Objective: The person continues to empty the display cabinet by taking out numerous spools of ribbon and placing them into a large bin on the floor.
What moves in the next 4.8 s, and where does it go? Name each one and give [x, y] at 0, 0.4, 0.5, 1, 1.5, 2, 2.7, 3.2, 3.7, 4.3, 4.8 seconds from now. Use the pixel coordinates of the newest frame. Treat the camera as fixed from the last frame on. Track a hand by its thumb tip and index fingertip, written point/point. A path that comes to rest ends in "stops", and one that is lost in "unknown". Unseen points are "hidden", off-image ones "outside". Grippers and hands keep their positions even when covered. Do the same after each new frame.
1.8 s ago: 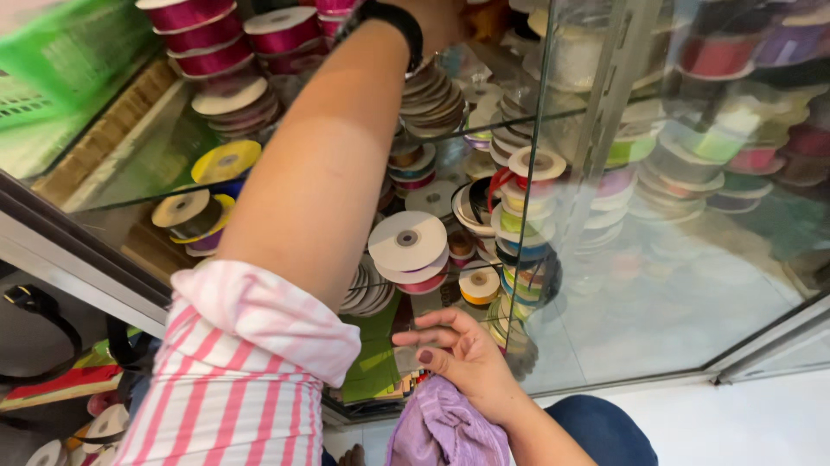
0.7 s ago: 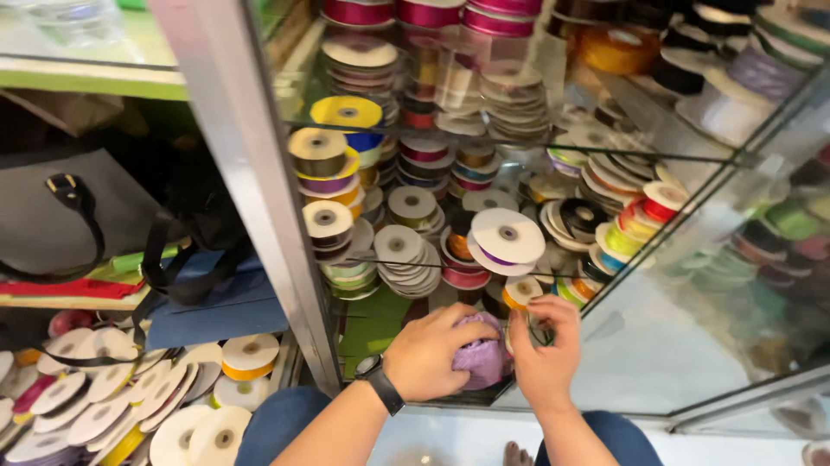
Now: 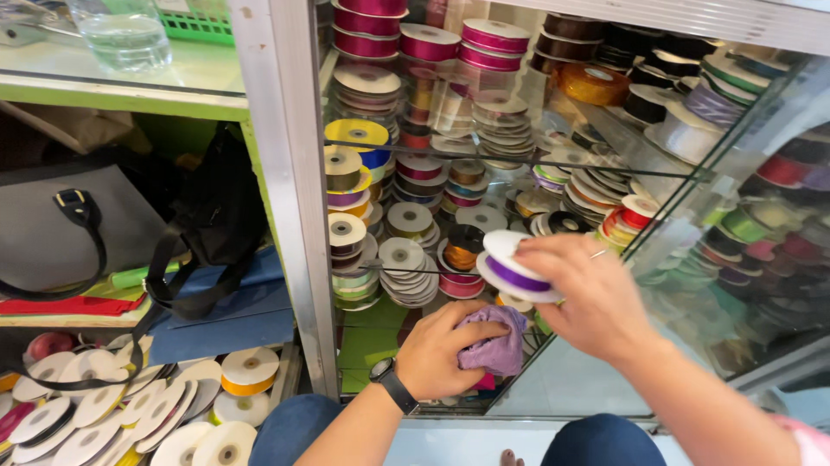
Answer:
lilac cleaning cloth: [495, 340] [494, 342] [494, 343] [486, 328] [474, 335] [443, 311] [442, 306] [445, 302] [443, 306] [450, 313] [487, 365]
purple ribbon spool: [520, 268] [550, 144] [549, 128] [542, 182] [499, 299] [498, 299] [493, 317] [465, 182] [353, 124] [358, 130] [358, 130]
left hand: [478, 365]/[503, 330] [477, 365]/[503, 331] [477, 366]/[502, 332] [476, 352]/[490, 320] [482, 341]/[482, 322] [456, 338]/[438, 311] [444, 321]/[467, 315] [443, 320]/[459, 294] [436, 330]/[457, 300] [443, 338]/[447, 290] [480, 383]/[486, 344]
right hand: [537, 290]/[520, 260] [575, 178]/[574, 132] [572, 150]/[580, 110] [575, 207]/[583, 210] [510, 330]/[518, 327] [514, 325]/[514, 336] [500, 352]/[508, 364] [481, 203]/[482, 203] [372, 148]/[363, 140] [447, 345]/[446, 293] [483, 399]/[483, 324]

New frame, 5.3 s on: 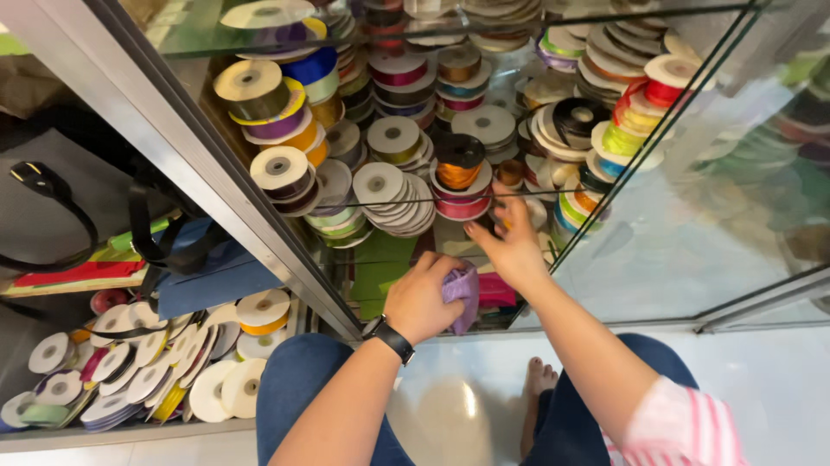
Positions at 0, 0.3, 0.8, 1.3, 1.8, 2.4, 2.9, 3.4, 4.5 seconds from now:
lilac cleaning cloth: [460, 295] [463, 300] [469, 309] [467, 308] [466, 308] [463, 310] [463, 308] [459, 284] [448, 264]
black spool of orange cord: [459, 160] [457, 158] [513, 193] [511, 200] [525, 202] [535, 198] stops
magenta ribbon spool: [460, 188] [460, 188] [460, 188] [460, 188] [460, 188] [457, 179] [459, 188] [457, 236] [497, 263]
left hand: [460, 305]/[463, 271] [458, 310]/[467, 277] [461, 319]/[473, 284] [459, 318]/[471, 283] [458, 317]/[469, 283] [457, 318]/[467, 284] [456, 316]/[466, 282] [451, 287]/[425, 220] [441, 287]/[444, 246]
right hand: [464, 223]/[493, 186] [440, 176]/[473, 132] [496, 202]/[518, 181] [498, 219]/[508, 183] [497, 217]/[508, 183] [455, 211]/[461, 202] [490, 201]/[477, 193] [503, 245]/[492, 242] [514, 270]/[523, 252]

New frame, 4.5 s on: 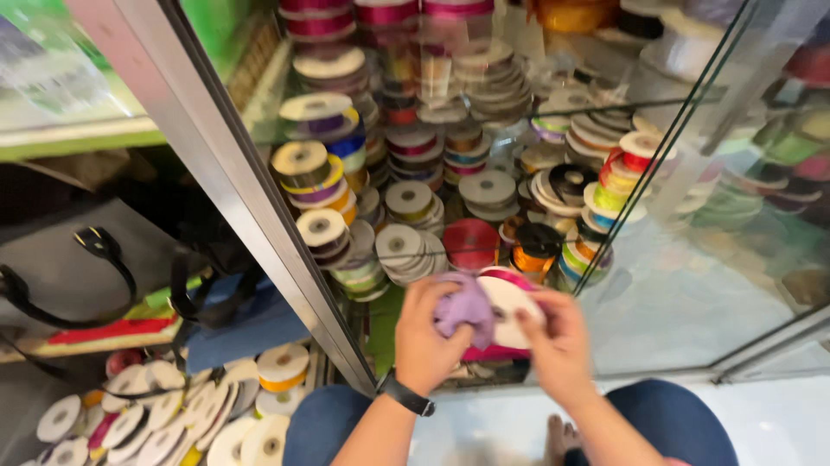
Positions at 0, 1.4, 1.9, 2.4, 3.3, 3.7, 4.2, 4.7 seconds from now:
lilac cleaning cloth: [464, 308] [471, 313] [473, 310] [469, 316] [446, 330] [432, 311] [430, 313] [460, 313]
magenta ribbon spool: [508, 307] hidden outside hidden hidden hidden hidden hidden
coral pink ribbon roll: [471, 242] [471, 242] [471, 242] [471, 242] [471, 242] [482, 266] [491, 290] [494, 323]
left hand: [459, 330]/[460, 292] [460, 336]/[465, 293] [464, 333]/[466, 291] [458, 336]/[454, 294] [451, 337]/[436, 307] [438, 317]/[424, 287] [437, 320]/[426, 291] [460, 326]/[448, 298]

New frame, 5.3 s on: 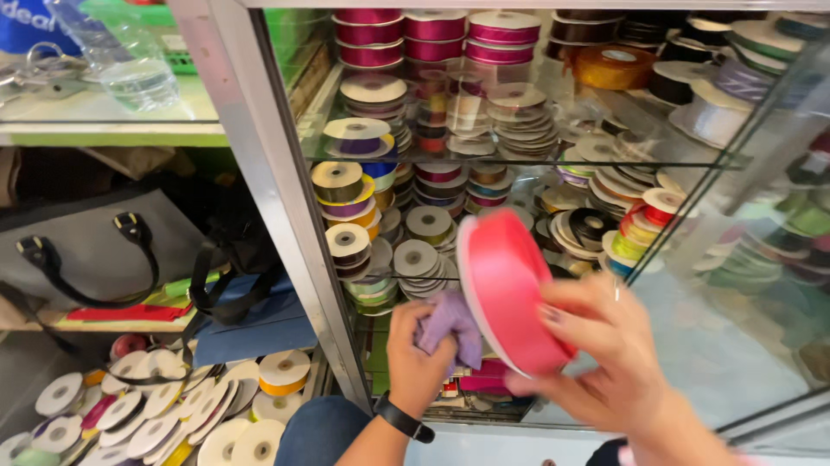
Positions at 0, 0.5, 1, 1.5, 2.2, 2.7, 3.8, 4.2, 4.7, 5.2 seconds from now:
lilac cleaning cloth: [451, 329] [457, 333] [459, 339] [459, 341] [460, 343] [455, 350] [502, 377] [486, 375] [475, 361] [496, 375]
coral pink ribbon roll: [514, 293] [544, 105] [587, 34] [619, 26] [602, 41] hidden hidden hidden hidden hidden
gray plastic bin of ribbon spools: [149, 408] [149, 408] [149, 408] [149, 408] [149, 408] [149, 408] [144, 414] [144, 433] [139, 433] [120, 461]
left hand: [442, 338]/[440, 316] [452, 346]/[447, 319] [454, 350]/[452, 325] [454, 353]/[451, 327] [456, 351]/[453, 327] [460, 358]/[451, 321] outside/[281, 465] outside outside outside
right hand: [512, 385]/[547, 318] [527, 138]/[521, 81] [580, 34]/[595, 24] [645, 40]/[672, 15] [585, 69]/[607, 29] [465, 383]/[469, 343] [499, 385]/[514, 340] [490, 387]/[498, 372] [484, 369]/[492, 355] [522, 373]/[518, 363]

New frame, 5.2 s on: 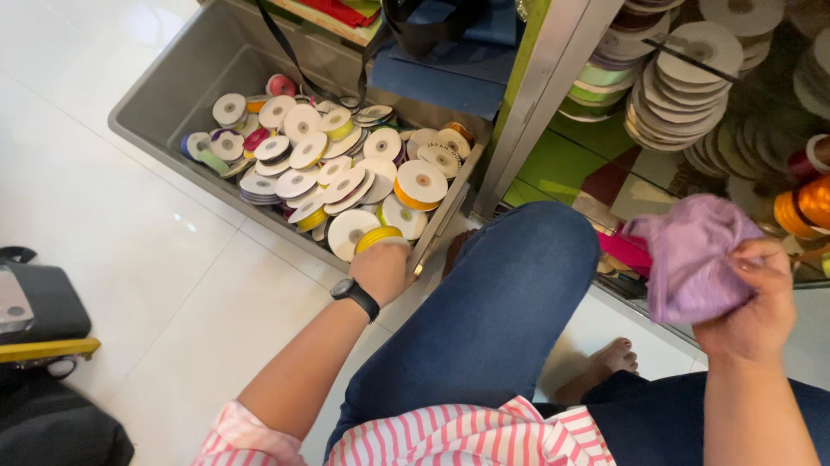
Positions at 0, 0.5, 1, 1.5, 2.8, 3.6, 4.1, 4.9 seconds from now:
lilac cleaning cloth: [698, 259] [612, 327] [602, 338] [588, 354] [662, 267] [701, 307] [640, 289] [659, 301]
gray plastic bin of ribbon spools: [298, 145] [331, 140] stops
golden orange ribbon spool: [420, 185] [420, 185] [420, 185] [420, 185] [416, 177] [790, 235] [709, 216] [700, 235]
left hand: [415, 274]/[404, 265] [650, 137]/[649, 120] [638, 144]/[651, 136] [706, 203]/[705, 169] [429, 204]/[432, 159] [759, 287]/[812, 198] [695, 215]/[709, 182] [667, 156]/[672, 201]
right hand: [742, 276]/[744, 262] [584, 295]/[595, 276] [594, 267]/[601, 264] [582, 278]/[579, 276] [695, 255]/[663, 249] [761, 264]/[750, 240] [636, 281]/[662, 255] [684, 253]/[710, 230]

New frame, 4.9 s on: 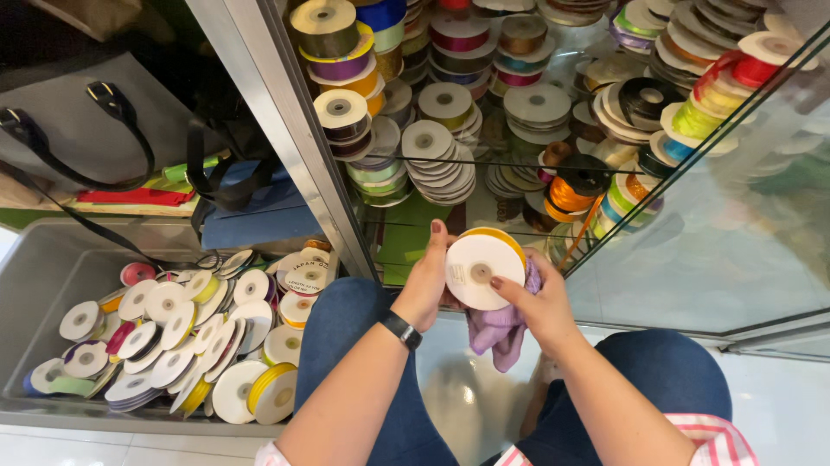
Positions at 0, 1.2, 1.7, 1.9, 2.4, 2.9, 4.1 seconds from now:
lilac cleaning cloth: [499, 326] [512, 324] [513, 328] [513, 327] [516, 325] [565, 284] [535, 319]
golden orange ribbon spool: [486, 268] [497, 246] [501, 248] [502, 248] [509, 241] [549, 207] [495, 262]
left hand: [437, 223]/[470, 247] [507, 159]/[484, 100] [453, 70]/[419, 49] [459, 64]/[418, 42] [477, 94]/[455, 60] [408, 199]/[419, 187] [379, 141]/[378, 145]
right hand: [492, 282]/[504, 255] [509, 281]/[513, 260] [515, 280]/[514, 272] [516, 280]/[515, 274] [520, 275]/[519, 268] [561, 250]/[579, 213] [512, 289]/[513, 258]

